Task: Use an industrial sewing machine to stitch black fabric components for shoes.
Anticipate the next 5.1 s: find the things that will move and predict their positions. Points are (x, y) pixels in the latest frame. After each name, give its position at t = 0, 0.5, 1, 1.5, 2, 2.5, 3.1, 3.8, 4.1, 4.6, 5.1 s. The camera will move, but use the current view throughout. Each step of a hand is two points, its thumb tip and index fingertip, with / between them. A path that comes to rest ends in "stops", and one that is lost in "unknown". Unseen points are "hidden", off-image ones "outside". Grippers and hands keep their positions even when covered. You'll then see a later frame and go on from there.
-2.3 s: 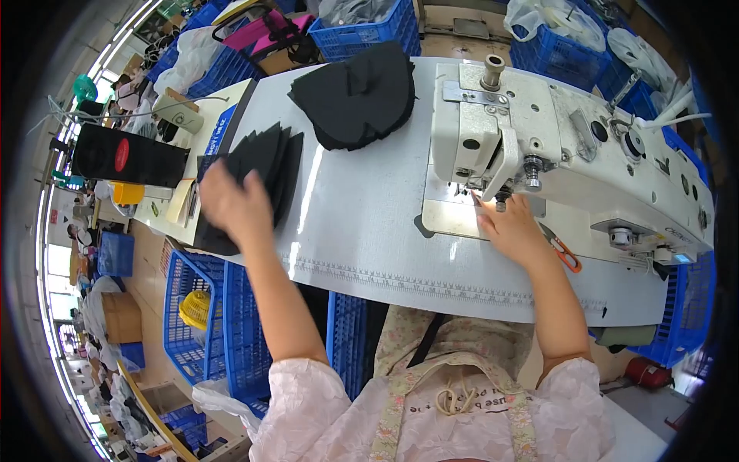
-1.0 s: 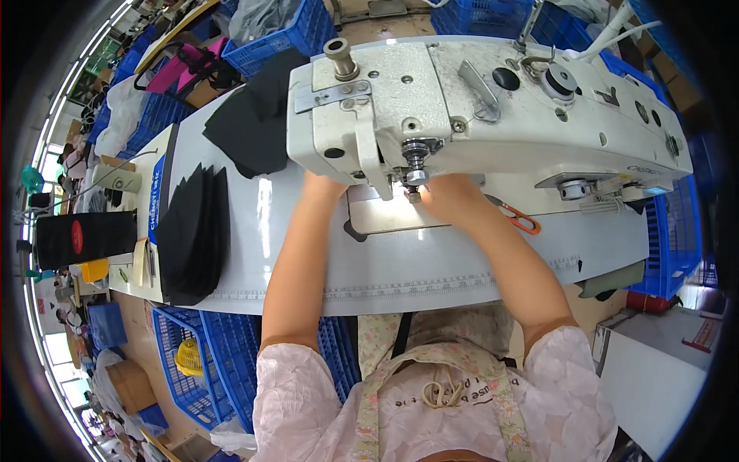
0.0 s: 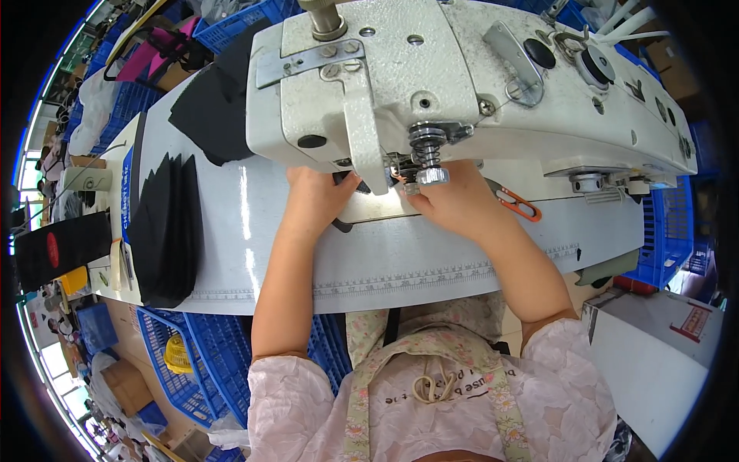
black fabric shoe piece: (351, 181) (346, 179) (348, 179) hidden hidden hidden hidden (140, 223) (145, 234) stops
black fabric shoe piece: (216, 106) (216, 106) (216, 106) (216, 106) (216, 106) (216, 106) (216, 106) (216, 106) (216, 106) (214, 104) (251, 125)
left hand: (356, 176)/(351, 162) (364, 172)/(352, 166) (364, 175)/(352, 172) (354, 172)/(353, 159) (352, 169)/(352, 157) (346, 165)/(338, 163) (348, 163)/(350, 155) (138, 260)/(130, 263) (193, 183)/(152, 183) (245, 136)/(217, 143) (333, 135)/(335, 131)
right hand: (413, 193)/(412, 182) (407, 199)/(417, 176) (407, 201)/(426, 179) (412, 194)/(418, 190) (410, 190)/(421, 190) (405, 191)/(409, 184) (408, 192)/(414, 189) (406, 191)/(422, 180) (411, 188)/(427, 177) (407, 192)/(415, 177) (400, 176)/(429, 173)

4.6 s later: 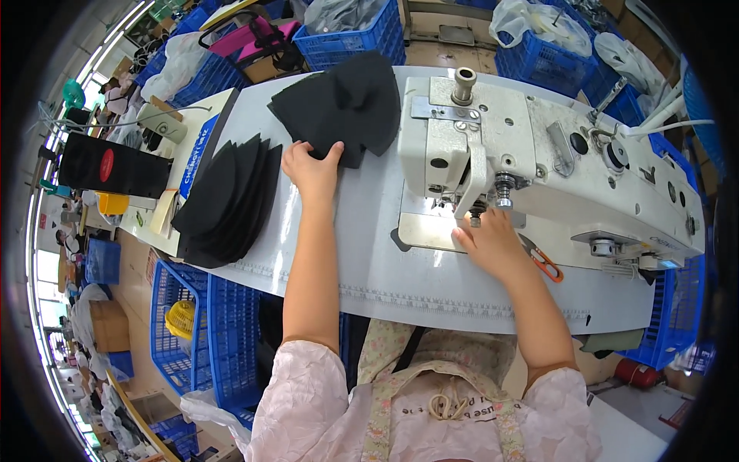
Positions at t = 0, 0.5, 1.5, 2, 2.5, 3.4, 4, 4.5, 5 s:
black fabric shoe piece: (337, 109) (366, 139) (427, 209) (423, 204) (421, 203) (420, 203) hidden hidden hidden
left hand: (339, 145)/(311, 142) (413, 169)/(414, 167) (421, 210)/(413, 198) (428, 203)/(416, 197) (433, 212)/(421, 200) (422, 207)/(423, 196) (418, 199)/(421, 188) stops

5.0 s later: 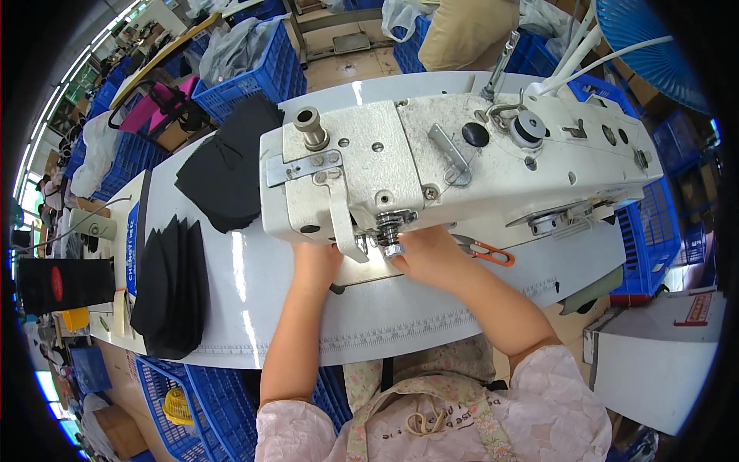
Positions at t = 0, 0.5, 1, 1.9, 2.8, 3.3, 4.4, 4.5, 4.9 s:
black fabric shoe piece: hidden hidden (242, 188) (150, 285) stops
black fabric shoe piece: (225, 167) (225, 167) (225, 167) (223, 167) (227, 168) (272, 161) (341, 251) stops
left hand: (337, 233)/(338, 219) (306, 217)/(308, 206) (223, 225)/(228, 225) (250, 215)/(227, 193) (264, 217)/(261, 198) (305, 186)/(290, 175) (347, 244)/(339, 235) (347, 245)/(340, 236) (347, 239)/(341, 228)

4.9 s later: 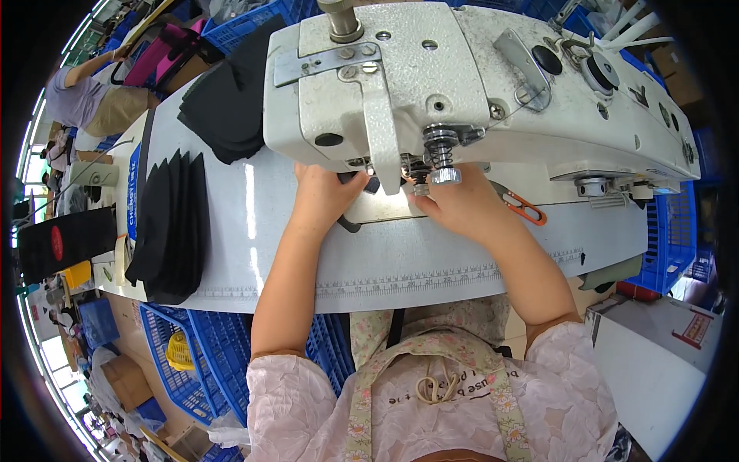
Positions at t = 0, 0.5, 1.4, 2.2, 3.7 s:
black fabric shoe piece: (360, 181) (350, 181) (350, 179) hidden (317, 158)
left hand: (366, 173)/(360, 161) (371, 174)/(361, 161) (368, 171)/(354, 169) (356, 171)/(355, 158) (334, 152)/(328, 155)
right hand: (424, 198)/(423, 188) (421, 201)/(421, 192) (421, 197)/(420, 188) (419, 196)/(427, 191) (421, 189)/(430, 173)

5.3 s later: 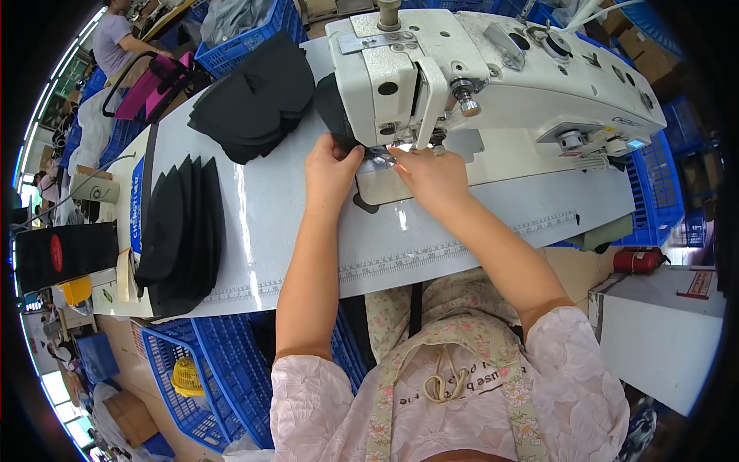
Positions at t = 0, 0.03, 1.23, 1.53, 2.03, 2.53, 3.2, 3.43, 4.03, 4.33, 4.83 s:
black fabric shoe piece: (336, 118) (336, 118) (214, 109) (158, 231) stops
black fabric shoe piece: (254, 98) (254, 98) (254, 98) (254, 98) (247, 92) (257, 78) hidden hidden hidden (378, 160) (383, 160)
orange-handled thread snips: hidden hidden (462, 173) (461, 169) (501, 177) stops
left hand: (356, 150)/(348, 143) (356, 150)/(348, 143) (168, 156)/(170, 165) (159, 268)/(155, 282) (258, 128)/(239, 141) (271, 121)/(256, 130) (351, 125)/(341, 108) (356, 135)/(351, 123) (364, 136)/(361, 119) (365, 167)/(364, 147) (372, 169)/(367, 156)
right hand: (401, 169)/(395, 152) (401, 168)/(395, 152) (460, 178)/(461, 158) (461, 176)/(461, 155) (438, 169)/(438, 148) (442, 170)/(437, 147) (424, 159)/(420, 144) (429, 155)/(427, 144) (428, 148)/(428, 143) (430, 168)/(434, 168) (434, 174)/(439, 173)

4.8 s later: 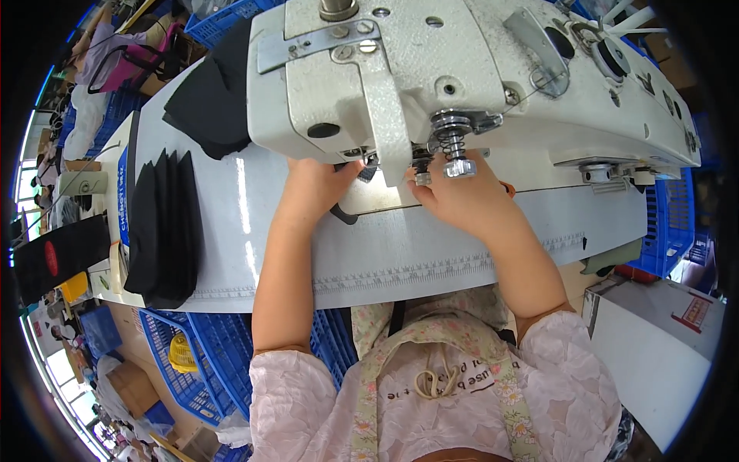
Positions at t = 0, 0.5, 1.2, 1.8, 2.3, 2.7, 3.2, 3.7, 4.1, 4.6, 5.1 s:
black fabric shoe piece: (361, 171) (359, 174) (347, 170) (347, 169) hidden hidden hidden hidden (144, 179) (141, 223) (141, 223)
left hand: (355, 168)/(351, 152) (359, 168)/(353, 151) (357, 172)/(352, 161) (354, 167)/(351, 157) (350, 157)/(351, 149) (351, 159)/(351, 151) (353, 160)/(353, 152) (342, 143)/(345, 129) (120, 216)/(130, 221) (136, 244)/(113, 263) (226, 139)/(205, 141)
right hand: (425, 184)/(431, 183) (420, 189)/(427, 184) (415, 198)/(419, 188) (418, 186)/(423, 182) (418, 180)/(428, 181) (418, 178)/(430, 182) (418, 181)/(429, 182) (409, 183)/(427, 177) (411, 181)/(434, 170) (412, 177)/(430, 160) (406, 181)/(407, 170)

